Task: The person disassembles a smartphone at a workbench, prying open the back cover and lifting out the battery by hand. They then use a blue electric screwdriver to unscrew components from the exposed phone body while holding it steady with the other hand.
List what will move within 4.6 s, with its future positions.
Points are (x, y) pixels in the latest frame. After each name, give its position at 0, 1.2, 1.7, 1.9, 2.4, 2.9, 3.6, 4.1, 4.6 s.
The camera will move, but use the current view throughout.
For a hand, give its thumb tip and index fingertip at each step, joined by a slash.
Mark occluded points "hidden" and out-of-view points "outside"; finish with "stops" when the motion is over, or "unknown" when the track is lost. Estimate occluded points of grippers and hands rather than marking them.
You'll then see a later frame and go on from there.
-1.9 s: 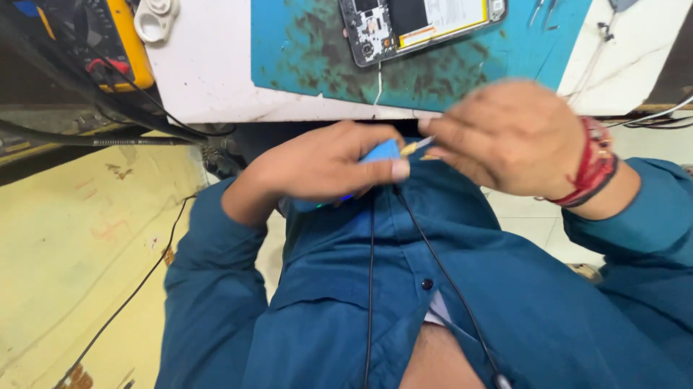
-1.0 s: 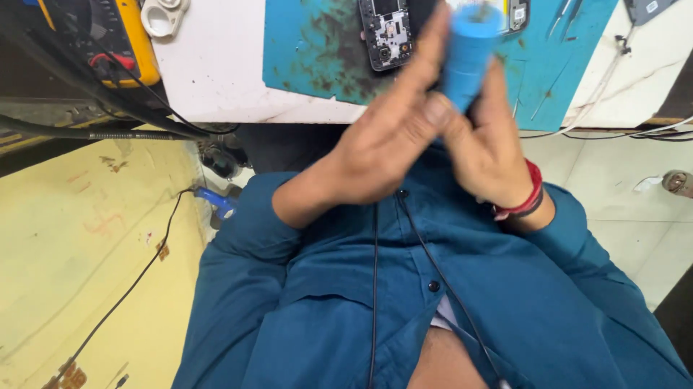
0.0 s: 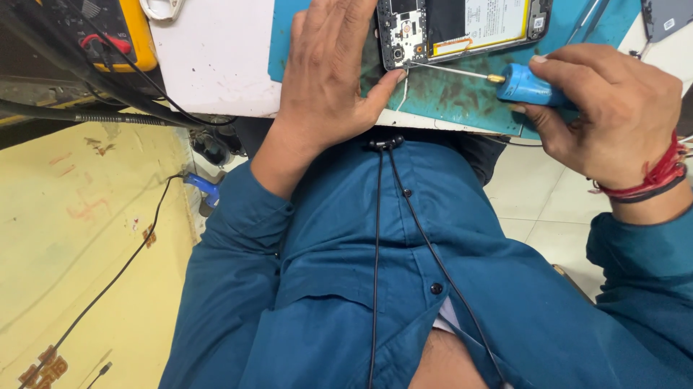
blue electric screwdriver: (536, 88) (547, 66) (538, 76) (530, 93) (512, 128) (510, 130) (497, 127) (480, 118) (479, 117)
left hand: (385, 76)/outside (390, 68)/outside (391, 69)/outside (391, 70)/outside (392, 66)/outside (397, 73)/outside (414, 92)/outside (425, 101)/outside (425, 102)/outside
right hand: (527, 105)/(544, 69) (538, 84)/(544, 43) (536, 94)/(542, 54) (521, 105)/(535, 75) (506, 138)/(520, 107) (501, 139)/(519, 110) (480, 136)/(513, 103) (467, 132)/(492, 99) (465, 130)/(490, 94)

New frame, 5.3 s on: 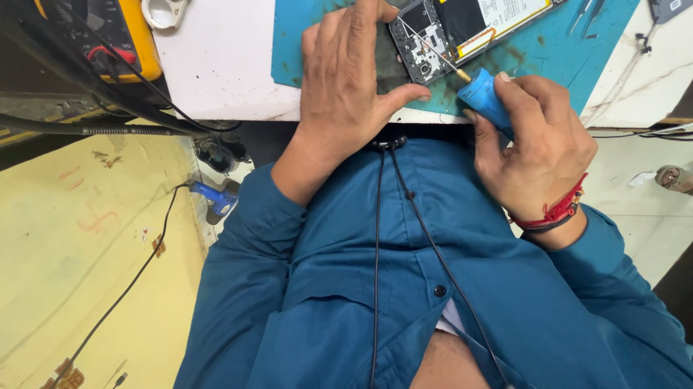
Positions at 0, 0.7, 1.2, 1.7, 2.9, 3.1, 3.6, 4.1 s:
opened smartphone body: (466, 19) (466, 19) (467, 17) (468, 18) (466, 16) (466, 14) (466, 8) (464, 6)
left hand: (428, 98)/outside (428, 100)/outside (431, 99)/outside (430, 100)/outside (428, 98)/outside (427, 94)/outside (423, 83)/outside (417, 79)/outside

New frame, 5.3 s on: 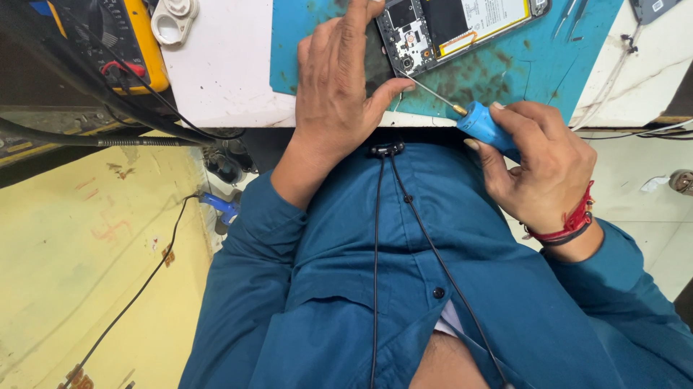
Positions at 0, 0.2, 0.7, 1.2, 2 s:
blue electric screwdriver: (489, 130) (491, 129) (495, 129) (521, 131) (535, 131)
right hand: (474, 141)/(497, 114) (476, 141)/(498, 114) (482, 141)/(500, 107) (505, 139)/(532, 110) (514, 138)/(546, 115)

